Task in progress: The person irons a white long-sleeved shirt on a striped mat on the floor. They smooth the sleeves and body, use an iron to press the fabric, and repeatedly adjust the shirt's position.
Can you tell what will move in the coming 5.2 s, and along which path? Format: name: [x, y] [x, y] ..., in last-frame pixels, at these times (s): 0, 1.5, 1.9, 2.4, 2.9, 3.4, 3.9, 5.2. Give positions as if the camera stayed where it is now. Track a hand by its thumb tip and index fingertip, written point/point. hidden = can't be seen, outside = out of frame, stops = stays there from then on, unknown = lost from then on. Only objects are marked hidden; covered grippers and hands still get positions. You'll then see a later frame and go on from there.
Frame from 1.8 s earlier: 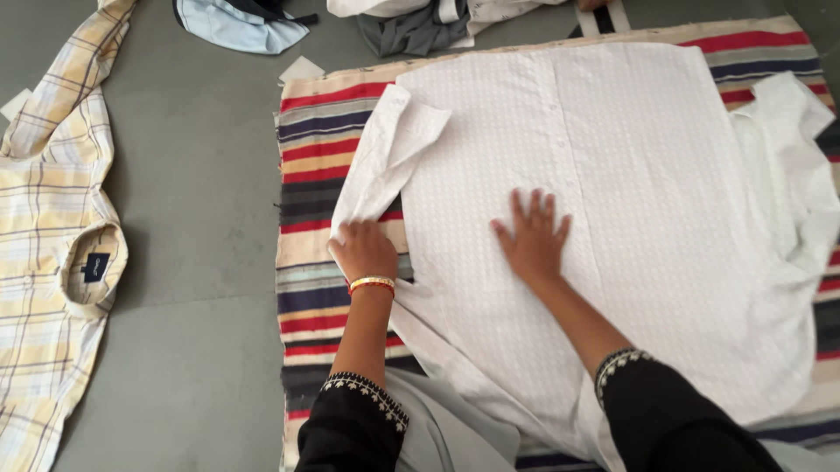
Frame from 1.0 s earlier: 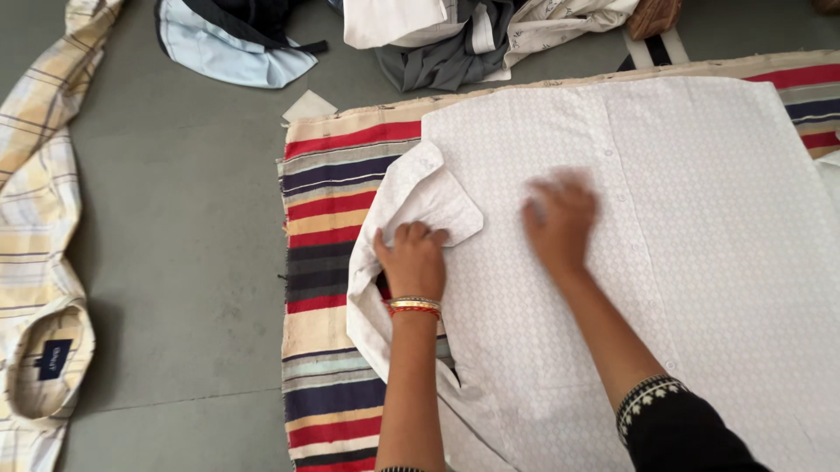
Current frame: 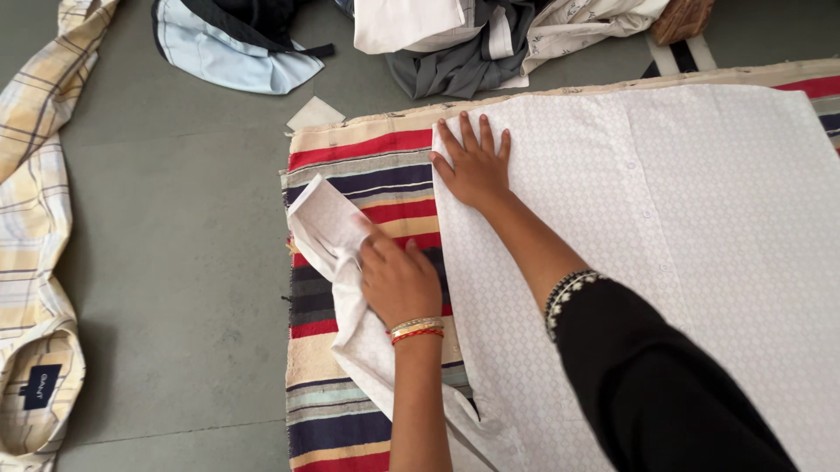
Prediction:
white long-sleeved shirt: [656, 295] [662, 299] [664, 324] [687, 342] stops
black and steel corded iron: hidden hidden hidden outside outside outside outside [609, 383]
left hand: [409, 240]/[363, 217] [447, 258]/[434, 269] [489, 341]/[445, 341] outside/[788, 453] outside outside outside [483, 339]/[451, 342]
right hand: [432, 157]/[441, 121] [496, 250]/[507, 217] [575, 380]/[591, 330] outside outside outside outside [534, 348]/[579, 352]

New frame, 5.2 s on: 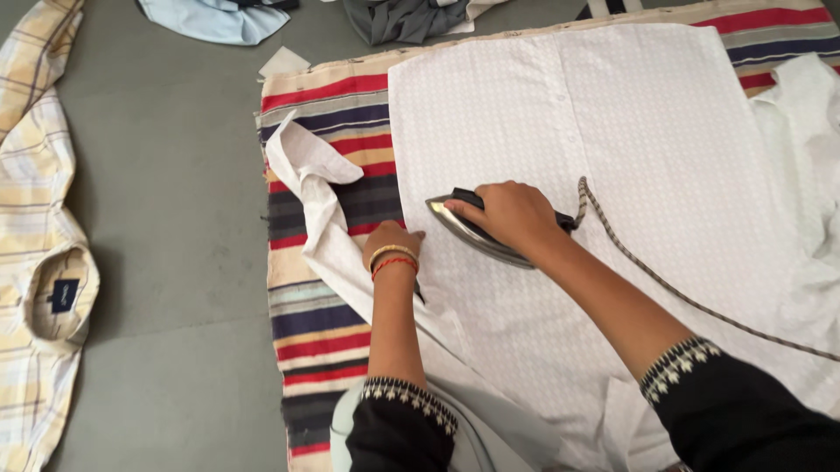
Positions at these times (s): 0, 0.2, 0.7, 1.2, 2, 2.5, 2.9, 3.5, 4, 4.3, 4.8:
black and steel corded iron: [499, 228] [492, 207] [469, 142] [461, 114] [499, 83] [520, 97] [535, 124] [527, 96] [506, 96] [487, 88] [453, 89]
left hand: [422, 229]/[397, 236] [414, 217]/[399, 231] [409, 205]/[400, 220] [442, 166]/[416, 141] [455, 170]/[427, 146] [449, 172]/[422, 146] stops
right hand: [446, 210]/[488, 220] [439, 192]/[485, 202] [430, 125]/[460, 122] [429, 88]/[454, 89] [474, 43]/[500, 51] [505, 45]/[528, 65] [538, 73]/[550, 92] [517, 48]/[535, 55] [493, 54]/[512, 57] [454, 66]/[484, 61] [418, 50]/[448, 63]

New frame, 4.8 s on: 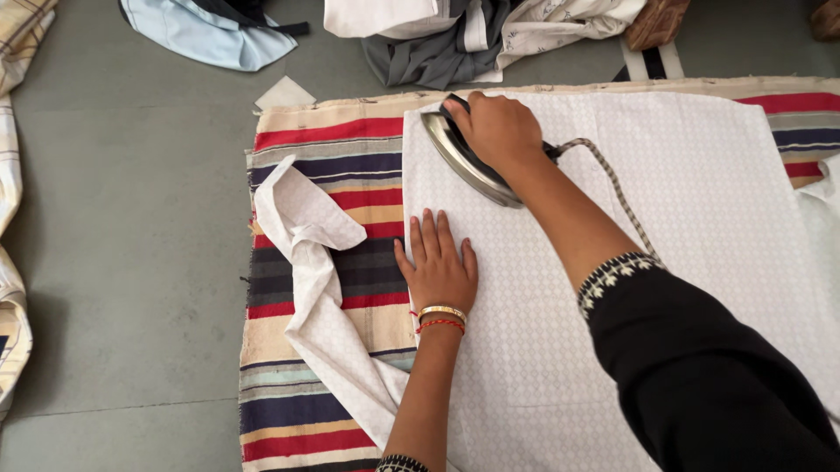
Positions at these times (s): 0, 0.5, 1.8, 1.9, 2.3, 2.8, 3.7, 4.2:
black and steel corded iron: [483, 153] [467, 194] [525, 321] [530, 300] [543, 203] [534, 155] [558, 323] [553, 312]
left hand: [465, 241]/[438, 213] [451, 238]/[410, 213] [452, 297]/[422, 263] [454, 287]/[422, 255] [502, 268]/[444, 235] [502, 275]/[449, 237] [465, 256]/[444, 231] [471, 254]/[448, 240]
right hand: [447, 104]/[478, 119] [425, 164]/[456, 167] [477, 317]/[503, 301] [486, 290]/[515, 279] [511, 164]/[541, 174] [500, 118]/[530, 124] [521, 290]/[554, 296] [517, 280]/[552, 286]

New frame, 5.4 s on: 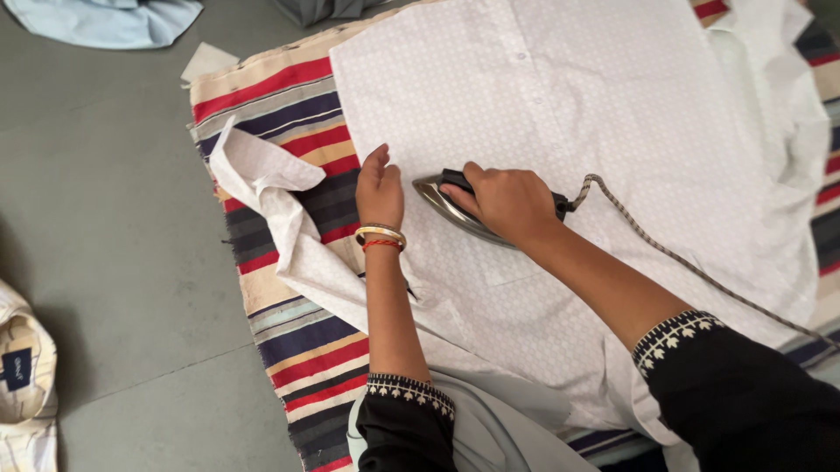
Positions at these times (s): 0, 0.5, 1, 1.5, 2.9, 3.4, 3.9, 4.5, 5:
black and steel corded iron: [486, 207] [465, 237] [466, 236] [441, 200] [403, 100] [402, 33] [462, 47] [482, 45] [460, 45]
left hand: [389, 168]/[382, 146] [370, 163]/[365, 150] [358, 160]/[357, 147] [356, 161]/[354, 149] [406, 146]/[368, 145] [441, 159]/[385, 139] [441, 157]/[388, 141] [435, 155]/[402, 138] [436, 153]/[403, 138]
right hand: [442, 192]/[477, 190] [423, 278]/[443, 242] [424, 257]/[449, 230] [390, 198]/[428, 186] [351, 81]/[392, 71] outside outside/[463, 9] outside/[484, 9] outside/[451, 8]

